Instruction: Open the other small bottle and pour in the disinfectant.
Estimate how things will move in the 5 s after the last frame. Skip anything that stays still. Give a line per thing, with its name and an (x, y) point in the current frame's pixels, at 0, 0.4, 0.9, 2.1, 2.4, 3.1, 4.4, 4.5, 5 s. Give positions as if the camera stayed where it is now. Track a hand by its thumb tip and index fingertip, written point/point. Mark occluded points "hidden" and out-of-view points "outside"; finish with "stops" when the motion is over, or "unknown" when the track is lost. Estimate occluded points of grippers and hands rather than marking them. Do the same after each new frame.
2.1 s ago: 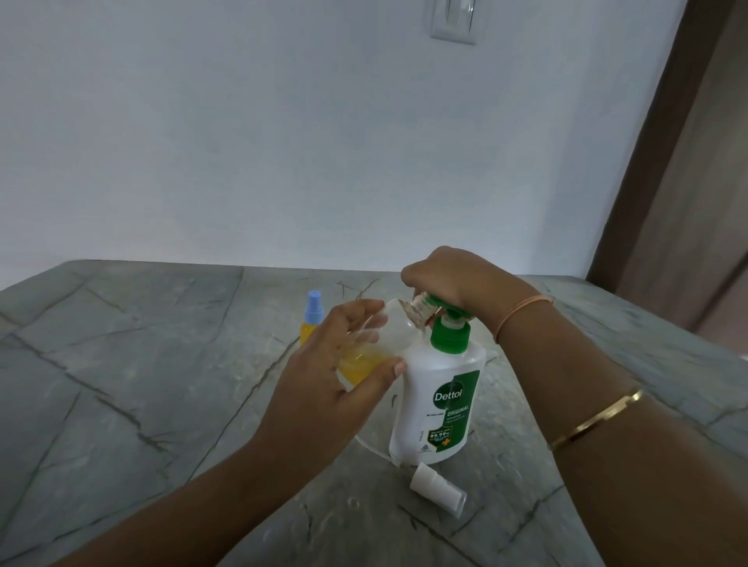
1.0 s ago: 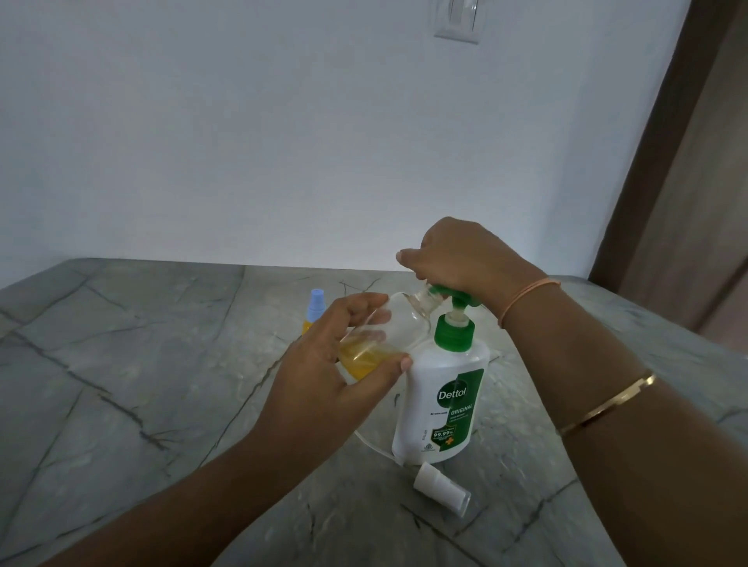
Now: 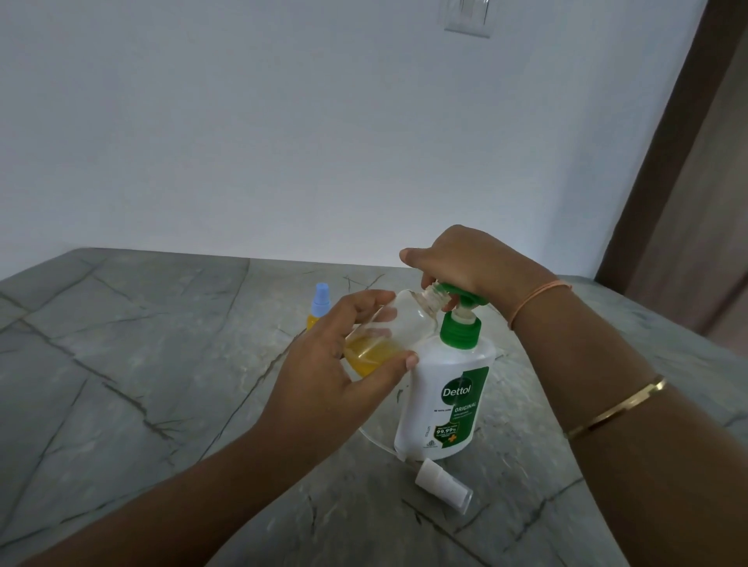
right hand: (403, 250)/(423, 282) (408, 265)/(419, 289) (411, 268)/(418, 291) (413, 270)/(421, 291) (417, 267)/(428, 286) (403, 252)/(418, 280) (411, 276)/(423, 289) (410, 271)/(419, 292) (392, 255)/(416, 291)

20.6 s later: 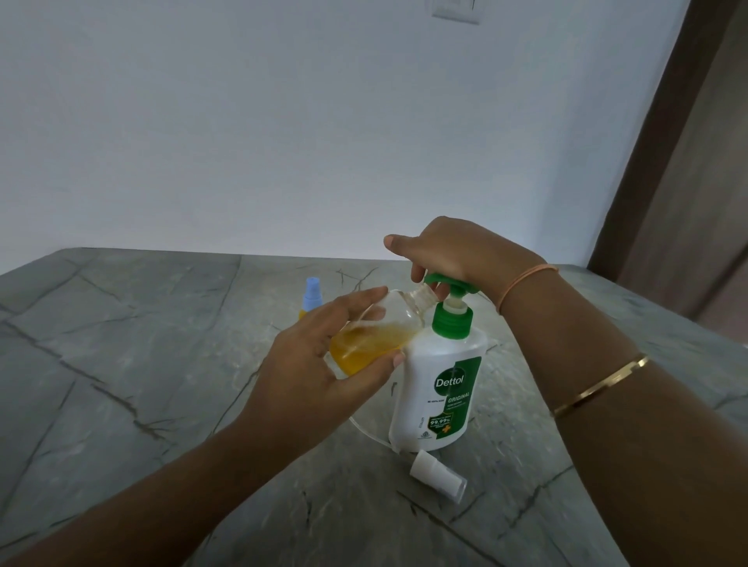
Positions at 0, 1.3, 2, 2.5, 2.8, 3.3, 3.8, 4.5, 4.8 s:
left hand: (403, 360)/(393, 291) (401, 353)/(383, 280) (406, 352)/(388, 278) (403, 350)/(385, 275) (401, 351)/(386, 275) (408, 358)/(397, 280) stops
right hand: (386, 235)/(413, 269) (376, 250)/(403, 276) (381, 247)/(407, 274) (380, 238)/(405, 272) (377, 251)/(407, 280) (373, 244)/(400, 275) (374, 252)/(397, 280) (377, 250)/(400, 279) (376, 244)/(400, 272)

